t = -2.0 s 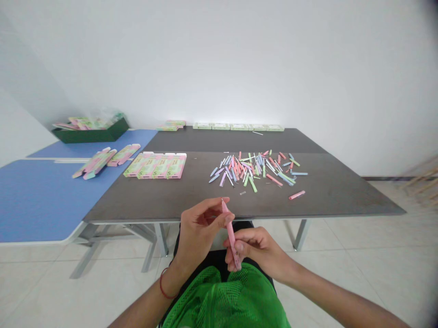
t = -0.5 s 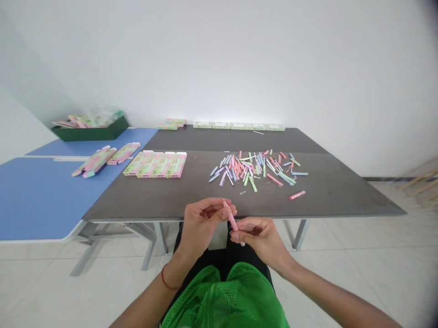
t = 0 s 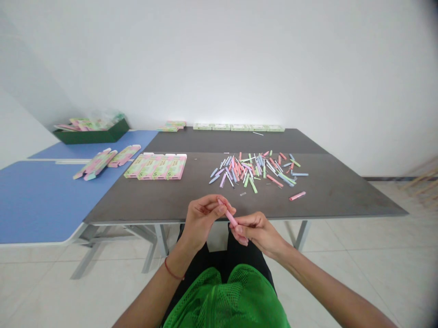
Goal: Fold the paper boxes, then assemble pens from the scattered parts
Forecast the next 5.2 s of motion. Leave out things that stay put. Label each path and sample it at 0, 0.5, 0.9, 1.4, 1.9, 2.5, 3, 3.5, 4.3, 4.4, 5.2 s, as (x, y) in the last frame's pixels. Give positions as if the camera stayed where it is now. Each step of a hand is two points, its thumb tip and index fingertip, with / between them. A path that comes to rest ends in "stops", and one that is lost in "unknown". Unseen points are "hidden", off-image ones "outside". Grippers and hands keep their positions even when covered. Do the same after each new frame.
pink pen front section: (225, 210) (225, 209) (224, 207) (227, 208) (225, 208) (222, 205) (215, 189) (204, 181) (222, 206) (223, 206) (219, 205)
pink pen rear barrel: (240, 231) (235, 230) (233, 222) (236, 226) (233, 225) (232, 222) (232, 223) (235, 221) (233, 223) (233, 223) (237, 220)
white pen refill: hidden hidden hidden hidden hidden hidden (226, 209) (229, 204) (231, 206) (232, 205) (233, 202)
left hand: (230, 209)/(228, 206) (228, 209)/(232, 211) (234, 210)/(223, 208) (231, 212)/(230, 194) (229, 210)/(226, 201) (228, 211)/(224, 197) (217, 187)/(216, 181) (207, 180)/(205, 174) (228, 204)/(232, 201) (229, 205)/(233, 201) (224, 204)/(225, 203)
right hand: (234, 232)/(233, 236) (235, 225)/(230, 235) (231, 223)/(224, 224) (233, 224)/(226, 228) (231, 226)/(224, 229) (231, 223)/(225, 227) (231, 222)/(224, 228) (233, 221)/(226, 228) (234, 221)/(224, 230) (233, 220)/(224, 230) (237, 219)/(229, 228)

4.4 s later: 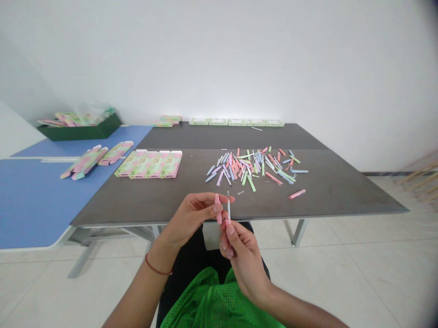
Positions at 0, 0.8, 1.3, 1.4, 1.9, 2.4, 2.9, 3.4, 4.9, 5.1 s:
pink pen front section: (218, 208) (215, 207) (214, 206) (215, 206) (219, 206) (218, 207) (218, 207) (209, 193) (241, 193) (224, 194)
pink pen rear barrel: (229, 226) (233, 223) (233, 223) (232, 223) (230, 225) (231, 224) (231, 224) (228, 226) (275, 198) (275, 198)
white pen refill: (229, 207) (230, 204) (231, 204) (230, 204) (230, 206) (228, 207) (228, 207) (222, 199) (248, 187) (246, 186)
left hand: (225, 207)/(229, 202) (220, 206)/(221, 204) (220, 205)/(221, 206) (220, 205)/(222, 202) (225, 204)/(229, 198) (222, 205)/(229, 200) (224, 205)/(230, 201) (212, 189)/(214, 184) (245, 194)/(244, 193) (230, 199)/(226, 196)
right hand: (230, 223)/(220, 233) (234, 222)/(225, 231) (234, 222)/(225, 231) (234, 222)/(225, 233) (232, 223)/(224, 235) (232, 223)/(225, 234) (232, 222)/(225, 234) (230, 226)/(220, 234) (245, 190)/(239, 190) (247, 186)/(241, 189)

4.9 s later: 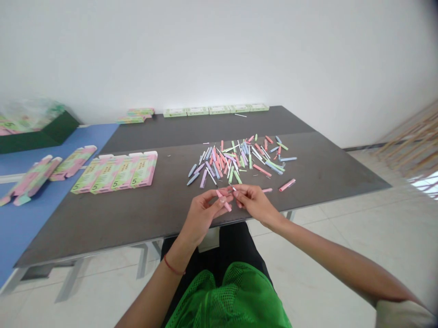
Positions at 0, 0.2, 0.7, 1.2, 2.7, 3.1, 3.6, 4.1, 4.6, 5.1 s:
pink pen front section: (224, 200) (206, 202) (176, 207) hidden (176, 186) stops
pink pen rear barrel: (265, 190) (265, 190) (265, 190) (265, 190) hidden hidden (251, 176) (244, 182) (287, 167) (295, 175)
white pen refill: (233, 190) (232, 187) hidden hidden (213, 200) stops
left hand: (230, 199)/(229, 196) (214, 205)/(211, 201) (181, 208)/(183, 203) (194, 204)/(194, 205) (237, 221)/(242, 217) (236, 220)/(242, 218) (236, 220)/(244, 218) (237, 197)/(239, 190) (235, 210)/(248, 212) (231, 215)/(241, 217)
right hand: (230, 192)/(225, 191) (233, 186)/(227, 190) (209, 198)/(217, 201) (206, 198)/(206, 200) (256, 177)/(255, 181) (255, 176)/(258, 182) (253, 175)/(251, 183) (242, 186)/(242, 185) (285, 169)/(286, 167) (296, 175)/(292, 173)

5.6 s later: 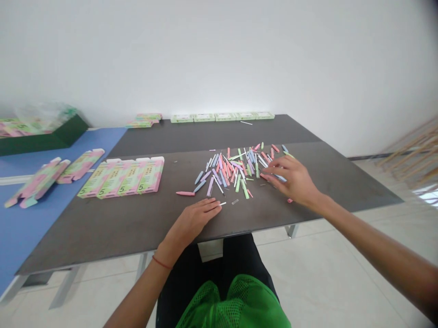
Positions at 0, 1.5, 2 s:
white pen refill: (220, 204) hidden (177, 202)
lilac pen barrel: (211, 186) (218, 195) (238, 192)
left hand: (211, 215)/(223, 210) (212, 202)/(210, 193) (228, 215)/(222, 208)
right hand: (267, 176)/(263, 173) (224, 200)/(224, 189) (236, 189)/(231, 192)

